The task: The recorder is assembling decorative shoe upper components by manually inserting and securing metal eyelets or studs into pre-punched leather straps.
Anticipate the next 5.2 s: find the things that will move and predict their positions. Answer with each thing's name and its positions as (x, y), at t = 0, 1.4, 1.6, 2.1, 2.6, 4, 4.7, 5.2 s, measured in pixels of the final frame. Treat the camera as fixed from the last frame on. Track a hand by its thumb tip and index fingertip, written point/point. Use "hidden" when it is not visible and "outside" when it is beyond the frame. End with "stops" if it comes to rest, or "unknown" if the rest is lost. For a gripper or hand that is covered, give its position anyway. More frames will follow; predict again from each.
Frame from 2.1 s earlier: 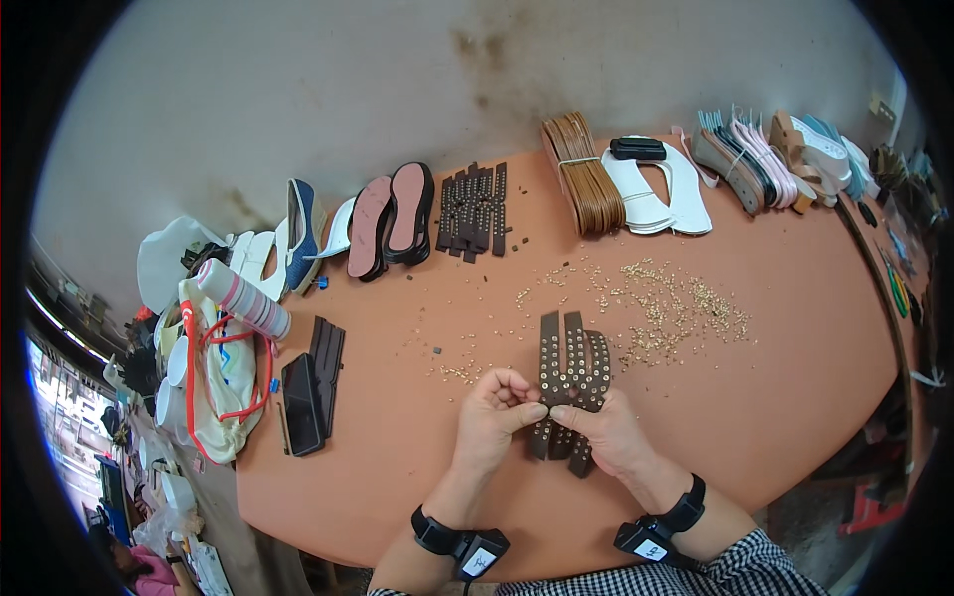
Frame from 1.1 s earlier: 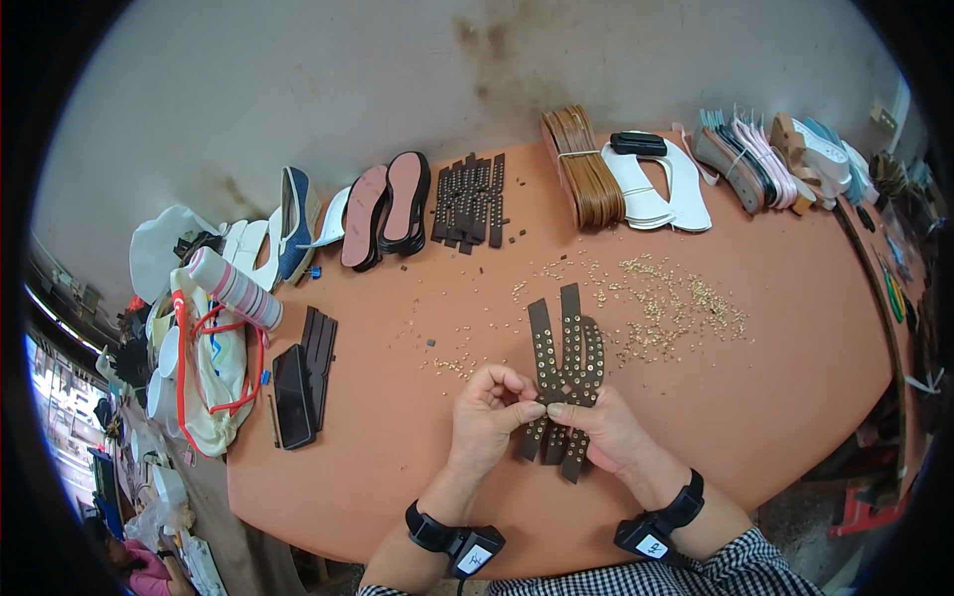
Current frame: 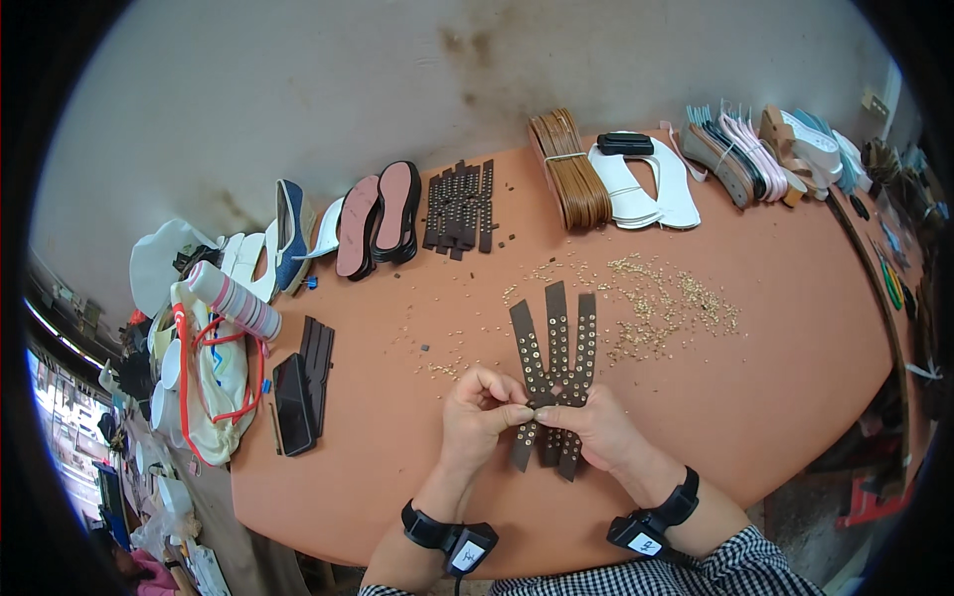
left hand: (530, 407)/(500, 398) (531, 407)/(507, 384) (530, 406)/(506, 383) (531, 407)/(506, 388) (535, 406)/(510, 390) (532, 403)/(527, 397) (530, 399)/(518, 394) (532, 406)/(514, 399)
right hand: (541, 409)/(532, 397) (543, 408)/(530, 398) (542, 410)/(528, 399) (543, 408)/(529, 399) (544, 411)/(532, 399) (556, 392)/(544, 391) (546, 401)/(535, 392) (543, 406)/(538, 399)

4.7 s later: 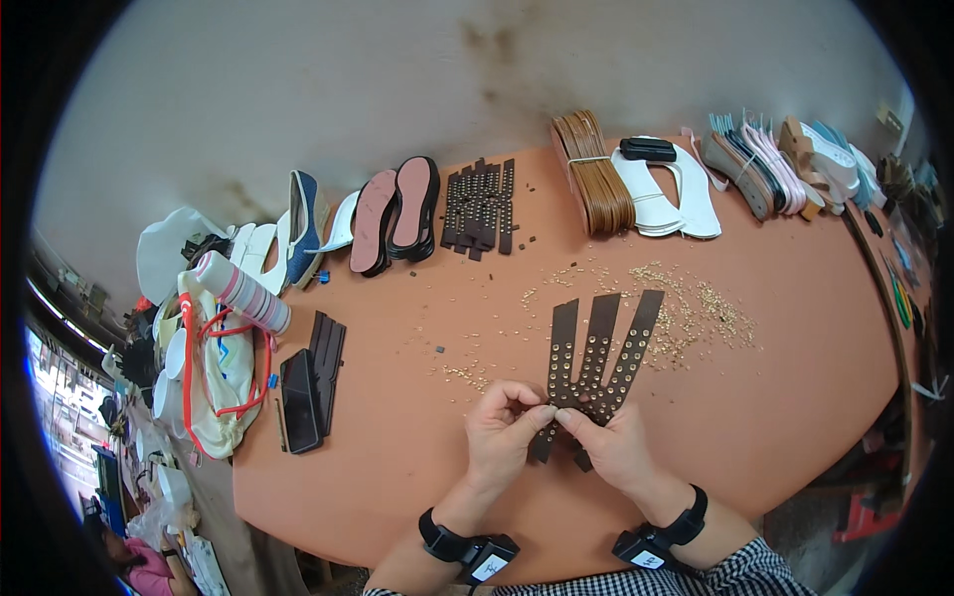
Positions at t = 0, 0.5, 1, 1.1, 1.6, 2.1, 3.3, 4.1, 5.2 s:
dark brown leather shoe upper with eyelets: (578, 405) (575, 406) (604, 388) (608, 382) (596, 388) (586, 394) (584, 396) (582, 405) (578, 404)
left hand: (546, 407)/(534, 401) (547, 414)/(529, 407) (521, 387)/(519, 379) (481, 365)/(478, 361) (433, 357)/(430, 360) (428, 357)/(427, 356) (545, 418)/(543, 411) (552, 425)/(546, 415) (546, 414)/(543, 405)
right hand: (563, 410)/(552, 400) (559, 415)/(554, 407) (583, 396)/(589, 386) (589, 388)/(593, 381) (577, 397)/(581, 383) (571, 397)/(575, 387) (571, 407)/(571, 392) (568, 407)/(561, 400) (564, 412)/(551, 404)

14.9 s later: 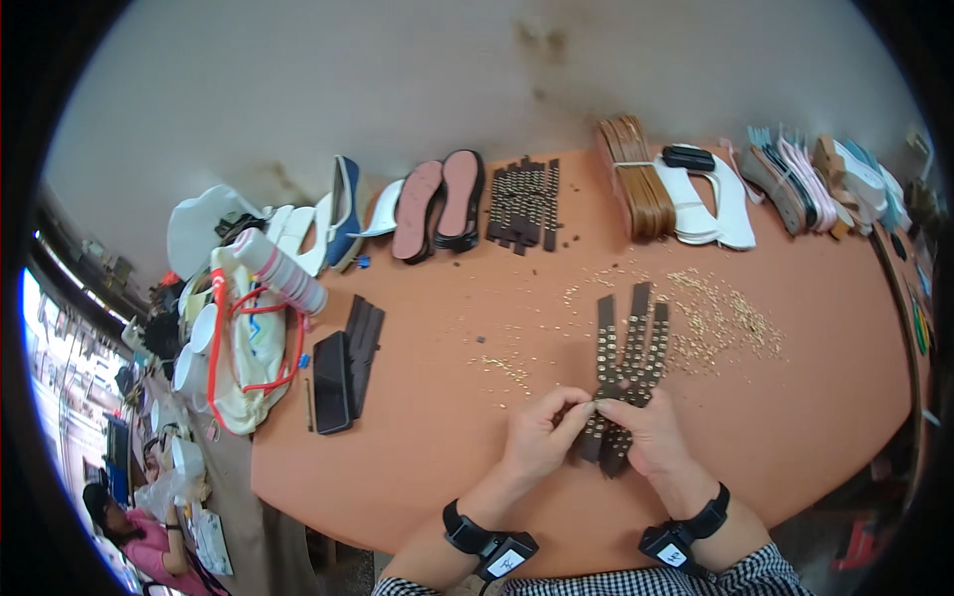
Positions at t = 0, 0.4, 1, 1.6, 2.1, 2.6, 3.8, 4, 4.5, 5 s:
dark brown leather shoe upper with eyelets: (619, 395) (644, 386) (631, 390) (616, 396) (612, 399) (609, 402) (602, 409) (602, 404) (630, 392) (631, 390)
left hand: (585, 406)/(585, 401) (507, 359)/(504, 353) (439, 337)/(431, 339) (585, 399)/(578, 398) (594, 404)/(585, 402) (583, 407)/(574, 402) (580, 408)/(560, 378) (581, 405)/(562, 372) (521, 361)/(515, 351) (445, 332)/(440, 327)
right hand: (604, 400)/(608, 390) (619, 398)/(631, 376) (615, 398)/(621, 380) (606, 403)/(604, 390) (603, 408)/(595, 401) (599, 414)/(588, 405) (589, 420)/(580, 406) (590, 415)/(582, 400) (610, 404)/(611, 387) (620, 394)/(620, 384)

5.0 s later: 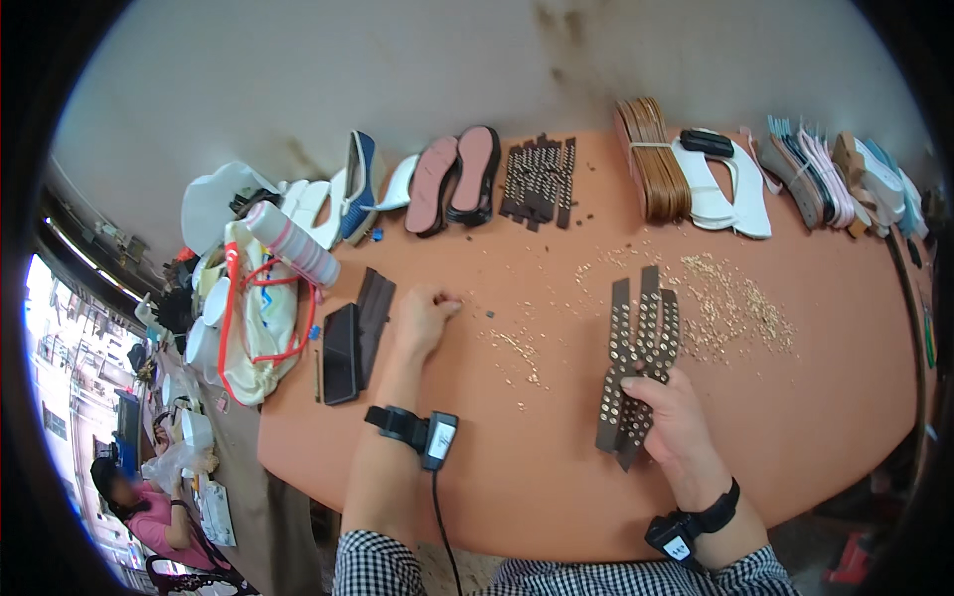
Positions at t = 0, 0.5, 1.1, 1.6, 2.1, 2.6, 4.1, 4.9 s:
dark brown leather shoe upper with eyelets: (637, 372) (628, 374) (628, 370) (625, 374) (619, 377) (616, 380) (605, 388) (614, 377)
left hand: (454, 306)/(449, 301) (453, 301)/(446, 302) (500, 319)/(504, 309) (581, 392)/(583, 383) (594, 397)/(595, 390) (593, 395)/(585, 386) (587, 388)/(570, 368) (597, 387)/(589, 363)
right hand: (625, 376)/(626, 366) (618, 379)/(617, 369) (616, 376)/(616, 359) (616, 377)/(617, 365) (613, 384)/(612, 368) (610, 387)/(608, 374) (602, 392)/(594, 376) (605, 388)/(606, 370)

